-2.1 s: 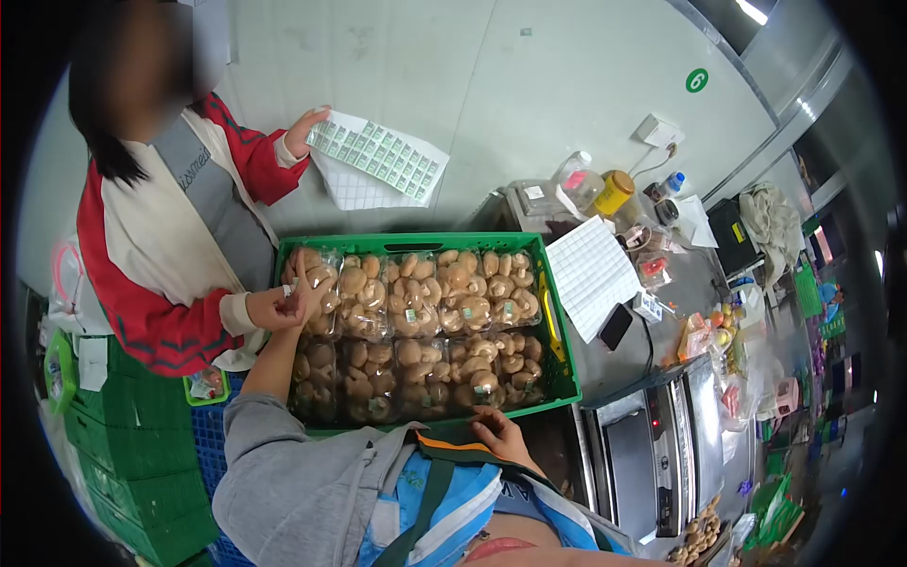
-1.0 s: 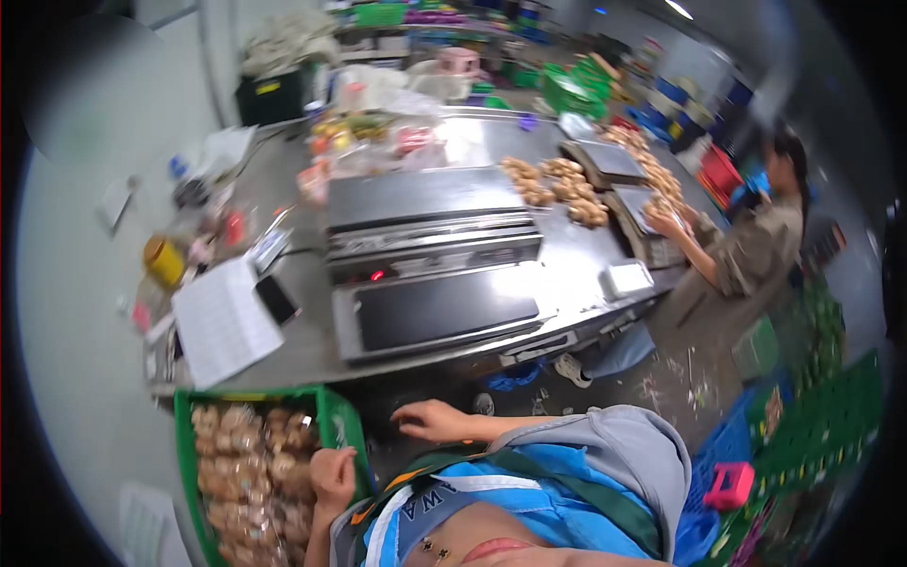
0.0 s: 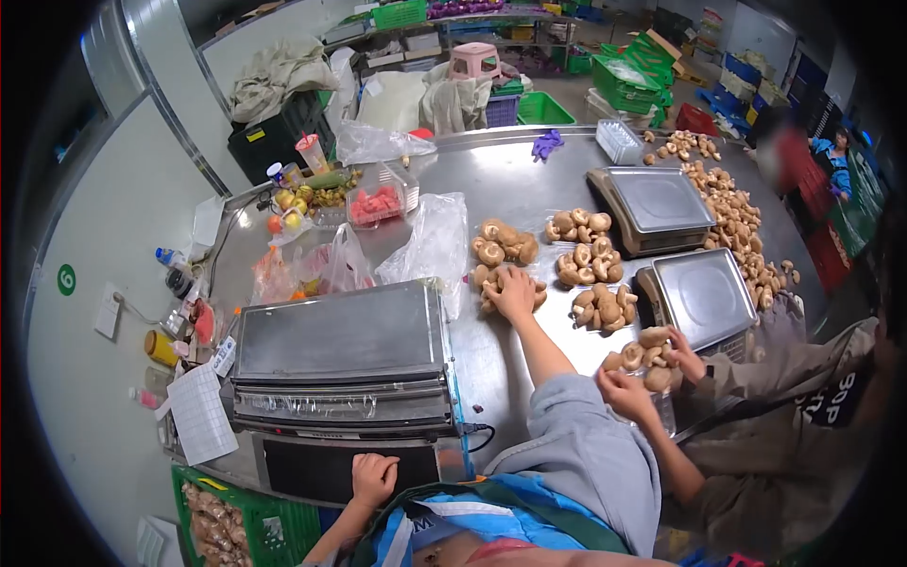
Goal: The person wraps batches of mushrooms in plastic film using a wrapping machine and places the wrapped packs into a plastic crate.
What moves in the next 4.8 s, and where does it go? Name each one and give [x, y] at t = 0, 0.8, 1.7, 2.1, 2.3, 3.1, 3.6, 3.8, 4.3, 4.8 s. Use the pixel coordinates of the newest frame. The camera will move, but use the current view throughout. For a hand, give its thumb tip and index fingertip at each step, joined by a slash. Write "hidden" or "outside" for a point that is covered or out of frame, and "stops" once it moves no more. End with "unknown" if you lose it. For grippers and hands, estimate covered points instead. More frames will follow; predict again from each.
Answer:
first clear tray of mushrooms: [510, 292] [507, 327] [366, 324] [301, 343] [283, 350] [288, 353] [307, 349] [303, 345] stops
left hand: [394, 466]/[395, 463] [495, 300]/[470, 298] [335, 304]/[330, 300] [269, 346]/[276, 337] [261, 394]/[255, 369] [251, 341]/[241, 313] [276, 348]/[273, 324] [274, 334]/[268, 308] [254, 332]/[254, 315] [262, 324]/[271, 321]
right hand: [489, 289]/[499, 272] [534, 315]/[550, 309] [377, 315]/[405, 286] [314, 342]/[344, 319] [293, 367]/[304, 345] [298, 329]/[313, 309] [307, 326]/[323, 310] stops

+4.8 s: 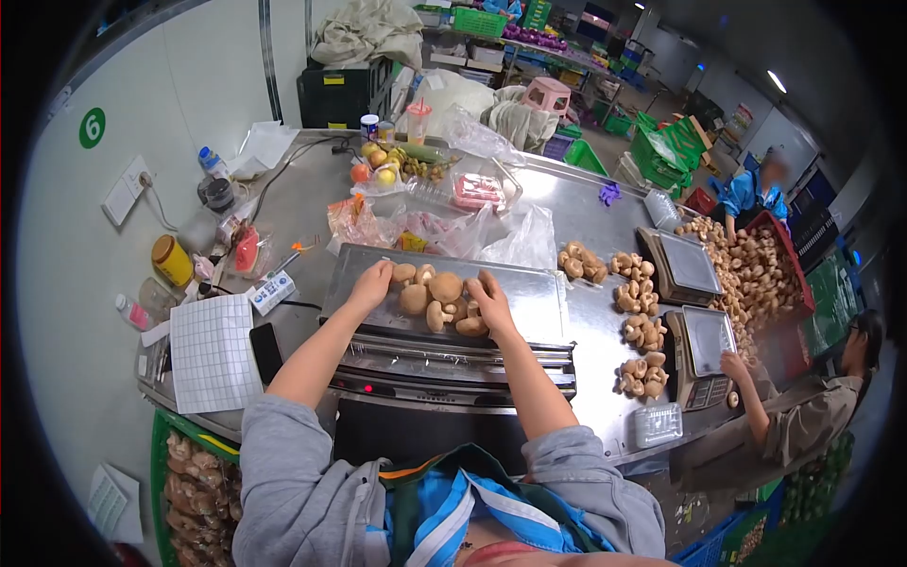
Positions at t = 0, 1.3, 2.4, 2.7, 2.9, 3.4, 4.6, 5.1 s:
first clear tray of mushrooms: [439, 298] [443, 301] [443, 301] [441, 334] [441, 341] [431, 433] [430, 487] [444, 493]
clear plastic wrapping film: [444, 359] [437, 358] [445, 257] [442, 328] [442, 334] [439, 358] stops
left hand: [392, 267]/[397, 267] [335, 347]/[352, 344] [396, 236]/[399, 239] [392, 297]/[396, 301] [386, 324]/[385, 329] [373, 430]/[375, 434] [353, 483]/[361, 482] [354, 491]/[354, 495]
right hand: [471, 282]/[480, 270] [534, 360]/[521, 349] [500, 245]/[495, 244] [489, 303]/[483, 304] [497, 327]/[490, 333] [491, 436]/[489, 440] [473, 496]/[461, 489] [515, 482]/[512, 492]

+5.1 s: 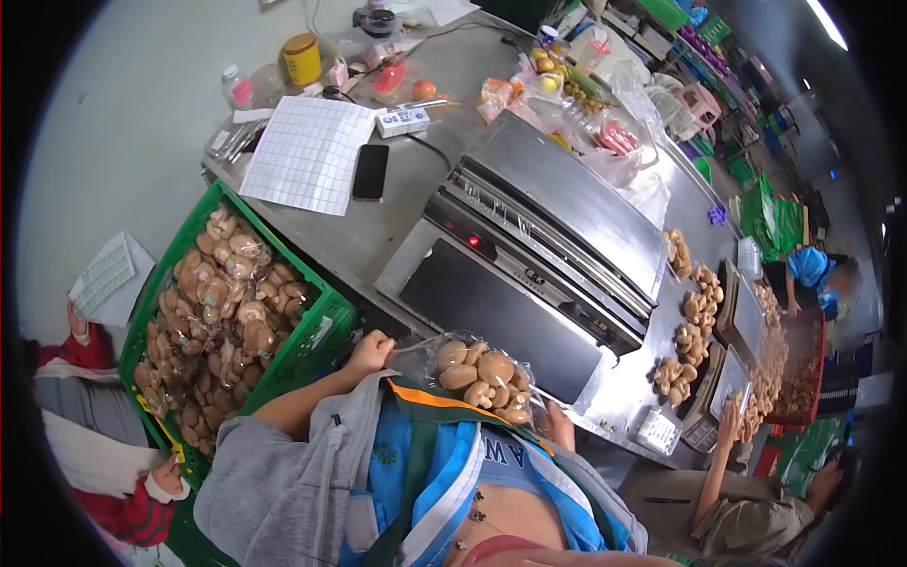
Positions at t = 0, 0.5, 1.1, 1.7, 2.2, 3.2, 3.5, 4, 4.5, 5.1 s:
first clear tray of mushrooms: [482, 378] [483, 391] [450, 414] [237, 313] [290, 289] hidden hidden hidden hidden hidden
second clear tray of mushrooms: [673, 378] [673, 378] [673, 378] [673, 378] [673, 378] [673, 378] [662, 376] [665, 365] [626, 236] [597, 210]
left hand: [394, 338]/[389, 342] [482, 386]/[487, 382] [463, 431]/[482, 402] [218, 321]/[220, 307] [272, 293]/[265, 300] [609, 410]/[618, 402] [646, 393]/[648, 363] [671, 373]/[679, 333] [630, 253]/[626, 202] [584, 195]/[590, 170]
right hand: [552, 400]/[544, 409] [502, 389]/[494, 381] [476, 433]/[463, 392] [367, 370]/[367, 330] [410, 353]/[418, 327] [693, 401]/[694, 401] [694, 380]/[695, 381] [678, 375]/[694, 371] [651, 258]/[677, 240] [592, 244]/[607, 216]

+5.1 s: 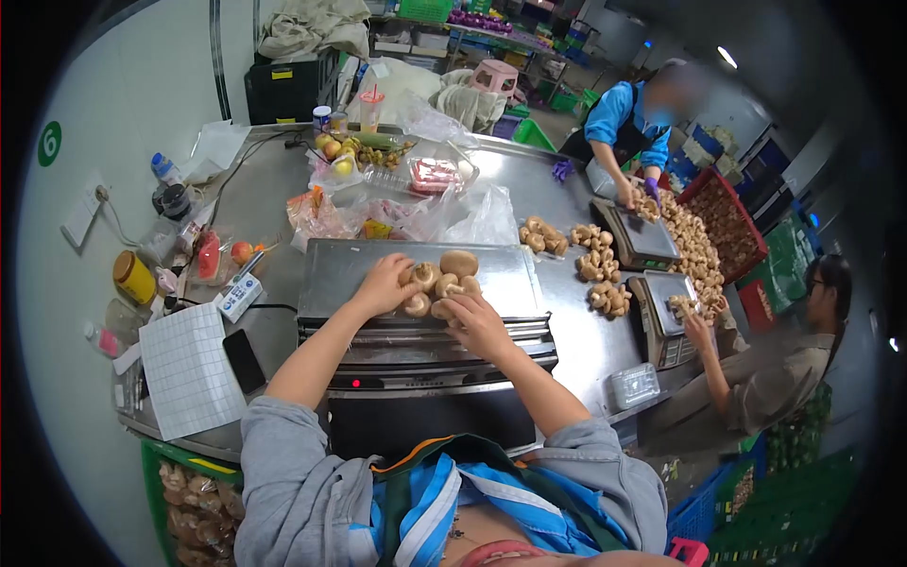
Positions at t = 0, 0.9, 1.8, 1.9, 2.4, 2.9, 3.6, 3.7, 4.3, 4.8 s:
second clear tray of mushrooms: [438, 285] [437, 285] [428, 289] [428, 289] [446, 287] [418, 289] stops
clear plastic wrapping film: [422, 350] [422, 350] [422, 350] [422, 350] [422, 350] [422, 350] [414, 344] [415, 346] [420, 327] [413, 331]
left hand: [417, 285]/[409, 257] [417, 288]/[421, 266] [420, 277]/[416, 254] [423, 281]/[419, 258] [426, 283]/[426, 257] [413, 269]/[411, 250] [314, 335]/[340, 334] [319, 336]/[345, 334] [336, 352]/[353, 340] [331, 344]/[349, 340]
right hand: [449, 330]/[445, 299] [461, 254]/[458, 257] [442, 267]/[447, 252] [439, 265]/[444, 249] [483, 296]/[484, 277] [444, 278]/[447, 255] [511, 337]/[489, 329] [504, 338]/[483, 327] [496, 347]/[479, 341] [493, 349]/[480, 348]

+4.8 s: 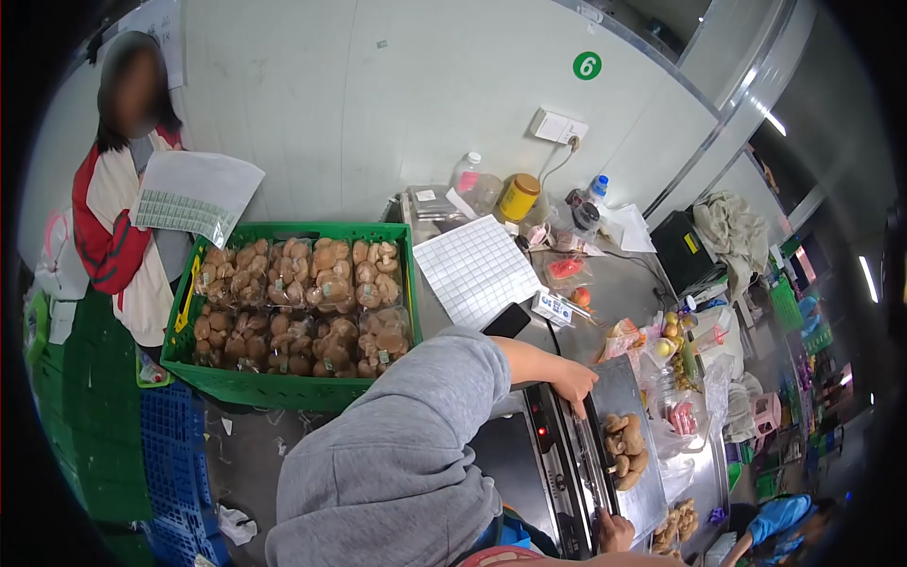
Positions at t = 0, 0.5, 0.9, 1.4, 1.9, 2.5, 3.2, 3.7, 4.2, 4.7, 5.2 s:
second clear tray of mushrooms: [624, 451] [624, 451] [624, 451] [624, 451] [624, 451] [622, 451] [560, 485] [512, 501] [468, 515] [470, 502] [328, 332]
clear plastic wrapping film: [590, 461] [589, 460] [590, 460] [586, 472] [629, 466] [615, 452] [582, 473] stops
left hand: [575, 403]/[581, 416] [574, 401]/[575, 408] [572, 401]/[570, 403] [564, 404]/[564, 406] [642, 381]/[644, 388] [639, 414]/[638, 417] [578, 435]/[557, 443] [507, 431]/[495, 438] [486, 498]/[478, 505] [447, 489]/[453, 481] [328, 328]/[306, 304]
right hand: [600, 522]/[601, 512] [600, 523]/[600, 515] [601, 526]/[600, 519] [598, 537]/[595, 531] [654, 557]/[653, 550] [650, 471]/[648, 466] [597, 519]/[578, 513] [537, 556]/[523, 556] [477, 516]/[478, 510] [466, 524]/[482, 503] [392, 397]/[402, 379]

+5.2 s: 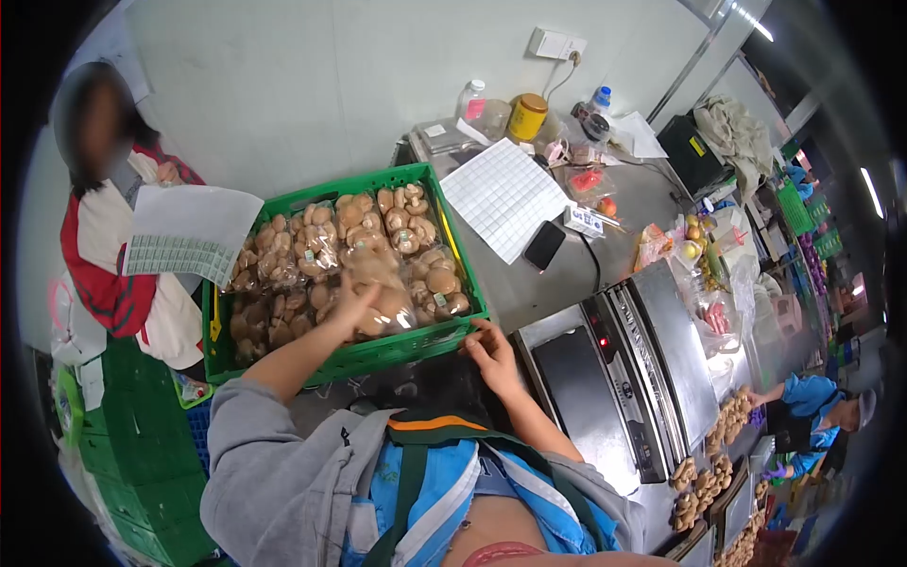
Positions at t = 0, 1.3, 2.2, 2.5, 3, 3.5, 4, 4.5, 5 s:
third clear tray of mushrooms: [683, 475] [694, 477] [652, 511] [650, 519] [657, 521] [703, 387] [679, 351] [678, 344] [688, 346]
left hand: [379, 287]/[347, 268] [619, 508]/[628, 499] [636, 524]/[645, 519] [656, 512]/[669, 495] [672, 500]/[673, 485] [710, 363]/[704, 351] [692, 332]/[686, 330] [693, 318]/[691, 316] [643, 307]/[651, 321]
right hand: [470, 341]/[474, 320] [692, 484]/[702, 485] [661, 500]/[664, 502] [659, 531]/[660, 537] [668, 530]/[672, 542] [721, 409]/[734, 416] [698, 367]/[710, 377] [700, 357]/[710, 368] [673, 425]/[676, 410]

